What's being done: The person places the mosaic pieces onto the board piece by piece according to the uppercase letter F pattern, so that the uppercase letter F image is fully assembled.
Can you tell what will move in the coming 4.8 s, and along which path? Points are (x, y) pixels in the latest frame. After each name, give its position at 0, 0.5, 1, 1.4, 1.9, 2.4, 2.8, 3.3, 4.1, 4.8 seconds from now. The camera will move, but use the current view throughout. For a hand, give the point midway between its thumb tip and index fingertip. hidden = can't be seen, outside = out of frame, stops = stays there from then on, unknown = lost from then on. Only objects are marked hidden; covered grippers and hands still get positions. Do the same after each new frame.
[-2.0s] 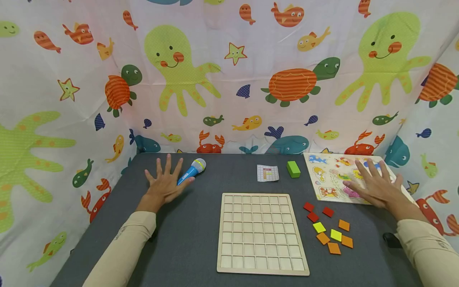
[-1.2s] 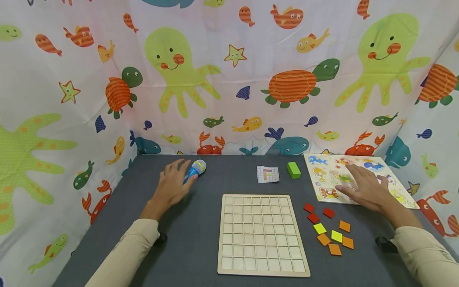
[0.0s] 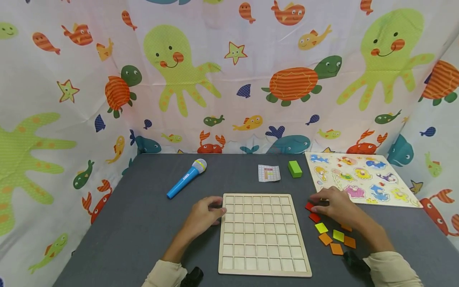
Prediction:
red square mosaic tile: (310, 206) (310, 206) (307, 206) (288, 208) (269, 207) (257, 208) (252, 207) (250, 207) stops
right hand: (310, 204) (310, 205) (305, 205) (287, 206) (270, 206) (258, 208) (253, 207) (250, 207) (254, 207) (278, 201)

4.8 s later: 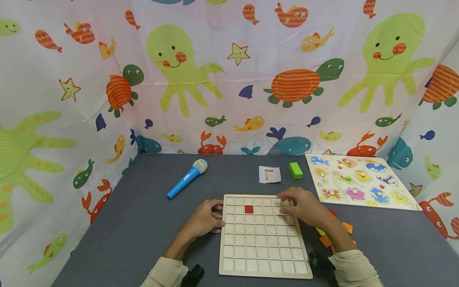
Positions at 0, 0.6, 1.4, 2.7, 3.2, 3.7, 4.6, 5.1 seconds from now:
red square mosaic tile: (334, 213) (332, 213) (330, 213) (319, 205) (301, 202) (285, 202) (263, 208) (261, 209)
right hand: (278, 203) (302, 199) (329, 209) (318, 206) (300, 202) (285, 202) (265, 207) (262, 207)

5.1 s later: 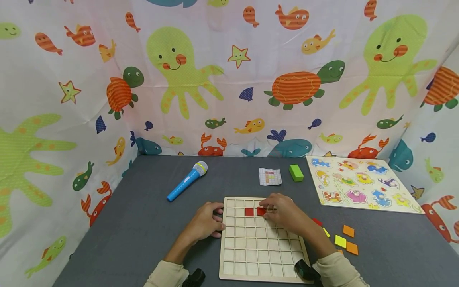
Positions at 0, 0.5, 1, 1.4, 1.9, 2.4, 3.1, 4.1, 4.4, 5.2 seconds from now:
red square mosaic tile: (318, 222) (318, 222) (318, 222) (318, 222) (318, 222) (318, 222) (318, 222) (313, 217) (311, 215) (307, 210)
right hand: (263, 210) (262, 211) (261, 211) (263, 210) (274, 209) (290, 208) (310, 211) (311, 213) (309, 212) (307, 209)

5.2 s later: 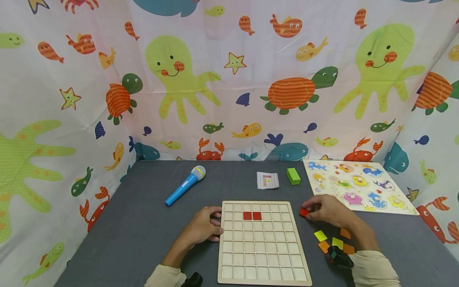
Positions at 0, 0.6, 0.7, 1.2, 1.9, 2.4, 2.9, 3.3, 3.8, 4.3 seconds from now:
red square mosaic tile: (304, 213) (293, 210) (291, 209) (279, 209) (269, 213) (267, 215) stops
right hand: (304, 212) (293, 210) (291, 209) (280, 208) (270, 212) (268, 214) (269, 213) (269, 213) (277, 212) (299, 215)

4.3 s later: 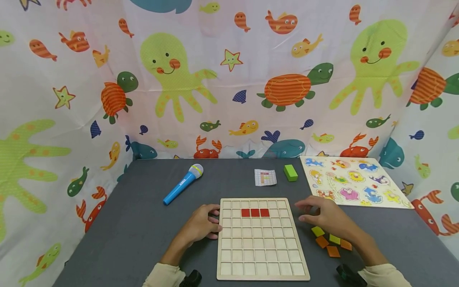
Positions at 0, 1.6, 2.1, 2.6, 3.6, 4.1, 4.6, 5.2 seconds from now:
orange square mosaic tile: hidden (343, 228) (337, 227) (315, 222) (271, 218) (258, 220) (249, 222) (247, 222)
right hand: (297, 211) (341, 226) (335, 227) (313, 221) (269, 217) (257, 219) (249, 220) (247, 220)

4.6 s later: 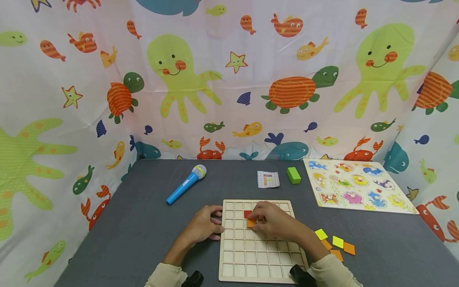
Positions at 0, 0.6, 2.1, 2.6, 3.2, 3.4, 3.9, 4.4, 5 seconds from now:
right hand: (251, 222) (250, 222) (284, 223) (310, 228) (336, 237) (341, 239) (344, 243) (344, 244) (341, 239)

